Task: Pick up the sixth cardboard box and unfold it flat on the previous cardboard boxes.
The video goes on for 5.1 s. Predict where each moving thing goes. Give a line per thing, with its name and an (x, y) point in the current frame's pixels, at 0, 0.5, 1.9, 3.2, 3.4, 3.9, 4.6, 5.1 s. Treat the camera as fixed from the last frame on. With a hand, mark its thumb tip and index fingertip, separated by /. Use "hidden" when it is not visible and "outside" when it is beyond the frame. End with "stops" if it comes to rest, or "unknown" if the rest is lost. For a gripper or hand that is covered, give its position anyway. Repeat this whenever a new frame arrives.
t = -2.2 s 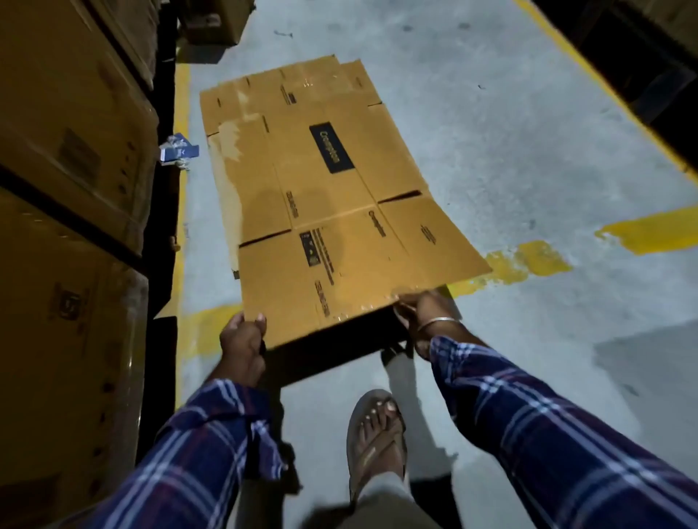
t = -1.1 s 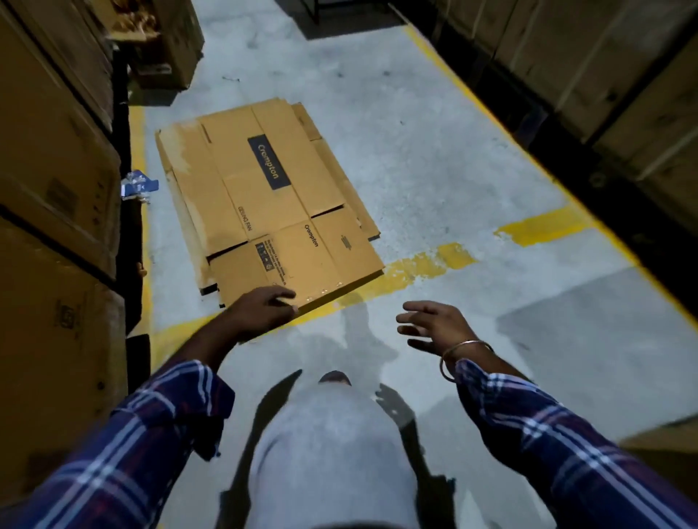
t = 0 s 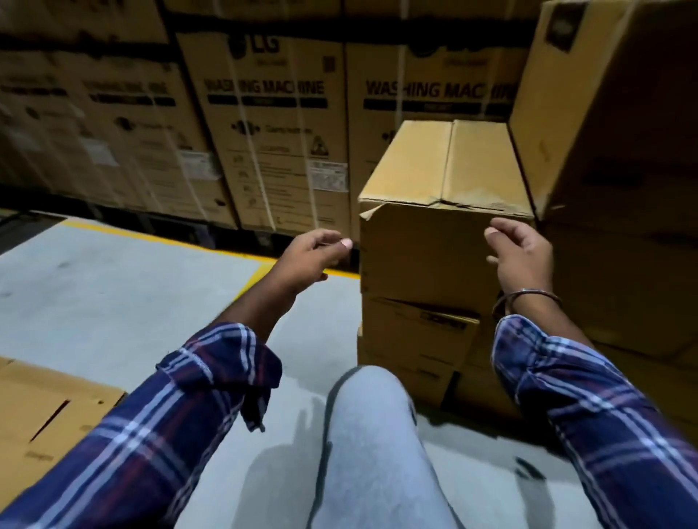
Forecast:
plain brown cardboard box: (445, 213) (434, 218) (394, 234) (256, 363) (252, 366) (249, 359) (246, 363) (230, 366)
left hand: (349, 243)/(345, 239) (380, 185)/(378, 207) (318, 295)/(345, 296) (206, 462)/(231, 456) (202, 471)/(211, 461) (191, 381)/(188, 377) (230, 415)/(237, 403) (131, 432)/(109, 428)
right hand: (490, 230)/(490, 222) (509, 212)/(527, 220) (447, 224)/(454, 226) (294, 386)/(295, 366) (289, 395)/(295, 369) (241, 439)/(244, 395) (269, 413)/(257, 392) (252, 412)/(258, 393)

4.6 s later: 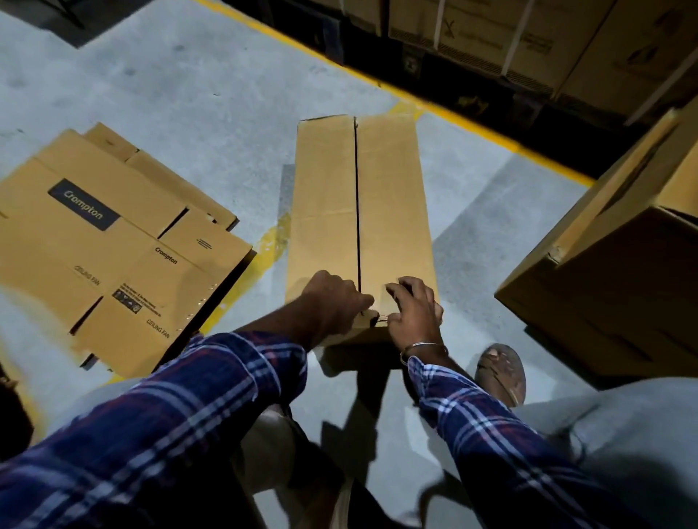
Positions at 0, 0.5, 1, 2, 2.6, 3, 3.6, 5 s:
plain brown cardboard box: (360, 229) (341, 230) (357, 228) (362, 229) (350, 229) (356, 226) (345, 253) (368, 296)
left hand: (356, 313)/(365, 298) (244, 290)/(221, 275) (302, 298)/(296, 281) (363, 307)/(353, 240) (377, 291)/(365, 217) (359, 281)/(341, 208) (326, 263)/(297, 191) (328, 260)/(320, 217)
right hand: (398, 320)/(388, 289) (378, 311)/(387, 289) (366, 310)/(383, 283) (493, 288)/(503, 267) (438, 290)/(442, 299) (363, 268)/(376, 268) (367, 356)/(374, 325) (353, 339)/(358, 331)

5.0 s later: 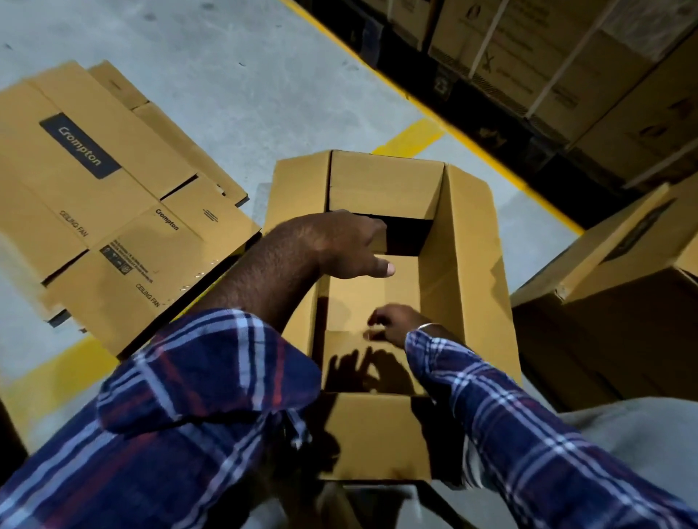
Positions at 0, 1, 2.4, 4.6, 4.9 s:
plain brown cardboard box: (387, 300) (381, 282) (377, 284) (344, 151) (395, 98)
left hand: (395, 261)/(383, 216) (400, 260)/(398, 242) (351, 236)/(343, 209) unknown
right hand: (367, 339)/(371, 332) (407, 166)/(423, 157) (309, 395)/(315, 374) (338, 217)/(327, 210) (451, 192)/(443, 186)

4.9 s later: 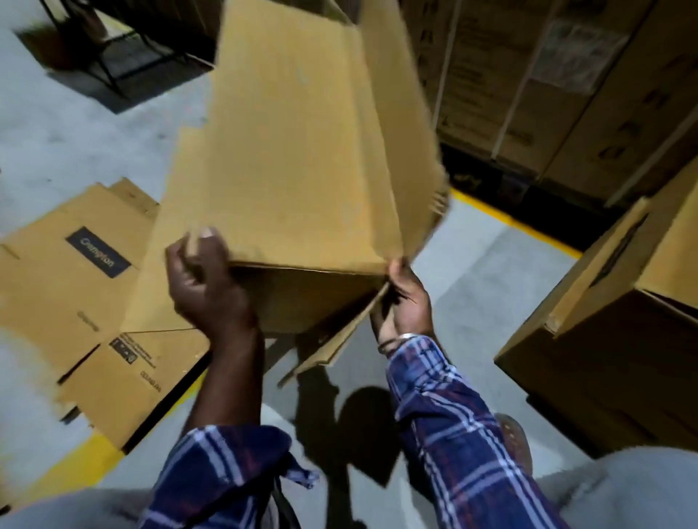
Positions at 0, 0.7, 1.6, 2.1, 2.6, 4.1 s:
plain brown cardboard box: (305, 185) (344, 295) (355, 307) (374, 302) (380, 315) (367, 320)
left hand: (189, 234)/(197, 243) (405, 346)/(384, 320) (308, 339)/(277, 334) (323, 341)/(315, 356) (325, 358)/(311, 359) (299, 374)/(288, 380)
right hand: (379, 253)/(374, 248) (429, 372)/(414, 382) (365, 373)/(414, 334) (370, 368)/(414, 332) (472, 335)/(468, 287) (431, 336)/(441, 326)

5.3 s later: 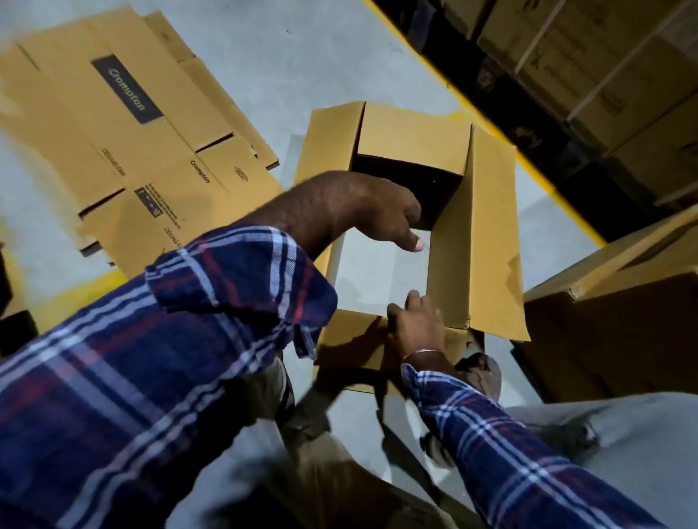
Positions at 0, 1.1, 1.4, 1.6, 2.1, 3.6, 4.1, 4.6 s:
plain brown cardboard box: (404, 240) (406, 268) (406, 268) (400, 260) (403, 228) (401, 252) (410, 242) (472, 169)
left hand: (428, 234)/(414, 212) (413, 212)/(405, 187) (414, 208)/(405, 187) (409, 215)/(404, 193) (411, 211)/(404, 192) (390, 198)/(380, 174) (376, 169)/(365, 148) (439, 195)/(392, 251)
right hand: (390, 330)/(392, 314) (393, 289)/(389, 282) (405, 230)/(407, 219) (414, 214)/(415, 198) (423, 144)/(429, 112) (310, 364)/(330, 349) (357, 315)/(358, 301) (497, 171)/(503, 175)

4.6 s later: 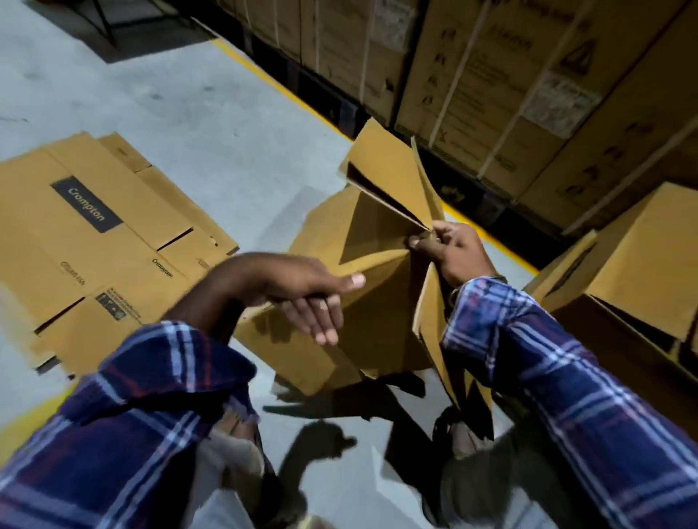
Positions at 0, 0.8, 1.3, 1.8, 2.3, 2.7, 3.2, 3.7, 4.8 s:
plain brown cardboard box: (365, 273) (477, 220) (459, 216) (447, 221) (452, 233) (426, 229) (239, 199) (63, 276) (67, 290)
left hand: (365, 276)/(340, 324) (330, 233)/(331, 231) (365, 234)/(351, 222) (352, 235)/(338, 226) (357, 244)/(349, 234) (294, 219)/(298, 222) (151, 241)/(150, 232) (66, 386)/(70, 381) (131, 382)/(136, 381)
right hand: (411, 245)/(415, 249) (441, 258)/(439, 262) (444, 283)/(428, 244) (458, 273)/(471, 287) (468, 261)/(452, 268) (436, 271)/(445, 267) (336, 241)/(341, 220) (207, 318)/(210, 310) (222, 311)/(225, 304)

